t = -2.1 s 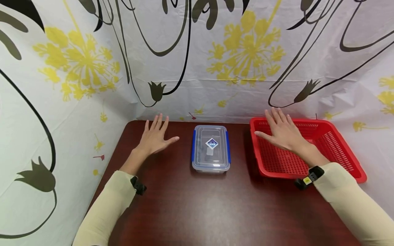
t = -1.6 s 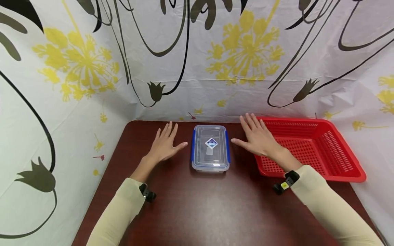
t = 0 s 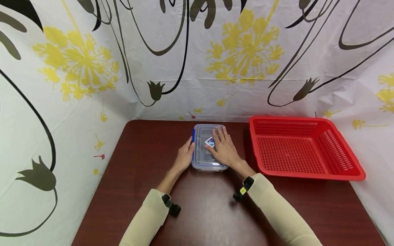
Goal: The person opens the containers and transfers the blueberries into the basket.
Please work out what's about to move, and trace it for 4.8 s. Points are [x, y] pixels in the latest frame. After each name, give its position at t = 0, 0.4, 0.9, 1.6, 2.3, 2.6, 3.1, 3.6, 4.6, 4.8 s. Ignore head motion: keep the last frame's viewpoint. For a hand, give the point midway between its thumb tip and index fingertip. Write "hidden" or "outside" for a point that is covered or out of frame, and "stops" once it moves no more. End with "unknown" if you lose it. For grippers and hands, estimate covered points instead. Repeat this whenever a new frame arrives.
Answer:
left hand: [196, 139] [196, 139] [196, 139] [196, 146] [198, 135] [205, 138] [216, 142] unknown

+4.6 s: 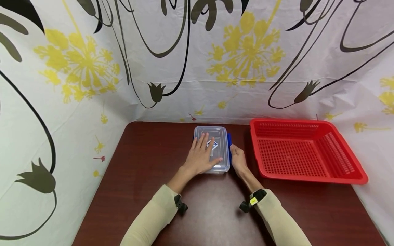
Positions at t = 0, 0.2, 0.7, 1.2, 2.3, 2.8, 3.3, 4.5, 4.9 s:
clear plastic lid with diamond label: [212, 148] [212, 148] [212, 148] [212, 148] [211, 147] [211, 147] [208, 143] [163, 145] [161, 150]
right hand: [233, 145] [233, 145] [234, 146] [232, 144] [224, 157] [225, 157] [220, 154] [172, 156] [169, 160]

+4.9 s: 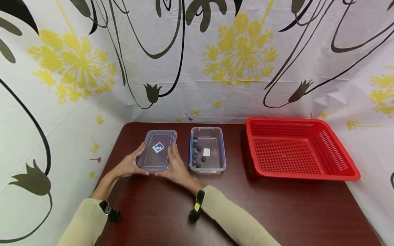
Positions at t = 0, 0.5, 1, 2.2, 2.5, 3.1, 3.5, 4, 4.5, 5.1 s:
blueberry: [204, 159] [204, 159] [204, 159] [204, 159] [204, 159] [204, 159] [204, 159] [203, 159] [203, 159] [214, 146]
left hand: [150, 159] [153, 161] [153, 162] [164, 153] [174, 153] [193, 153] [198, 153] stops
right hand: [166, 161] [168, 163] [168, 164] [196, 160] [207, 154] [210, 156] [208, 160] [207, 161] [207, 159] [218, 147]

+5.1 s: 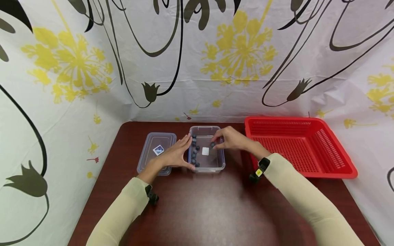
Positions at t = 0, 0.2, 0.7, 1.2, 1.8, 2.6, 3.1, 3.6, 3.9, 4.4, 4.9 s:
blueberry: [212, 145] [223, 137] [256, 128] [267, 139] [268, 145] stops
right hand: [217, 147] [227, 139] [260, 131] [271, 140] [272, 147] [261, 131] [224, 136] [206, 154] [203, 161] [203, 165] [204, 161]

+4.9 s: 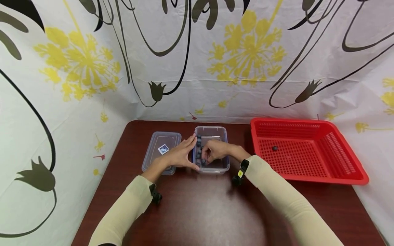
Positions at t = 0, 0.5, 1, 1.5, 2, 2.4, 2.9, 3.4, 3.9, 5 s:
blueberry: [204, 161] [219, 145] [252, 130] [281, 136] [286, 148] [283, 153] stops
right hand: [209, 162] [224, 146] [257, 131] [287, 137] [291, 149] [289, 154] [288, 144] [267, 135] [228, 143] [203, 164]

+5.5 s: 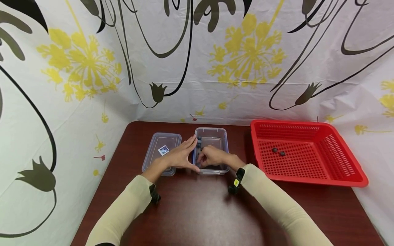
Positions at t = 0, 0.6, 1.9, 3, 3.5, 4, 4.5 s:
blueberry: [199, 165] [209, 155] [287, 142] [287, 151] stops
right hand: [203, 165] [213, 153] [292, 143] [290, 146] [262, 134] [228, 142] [213, 156]

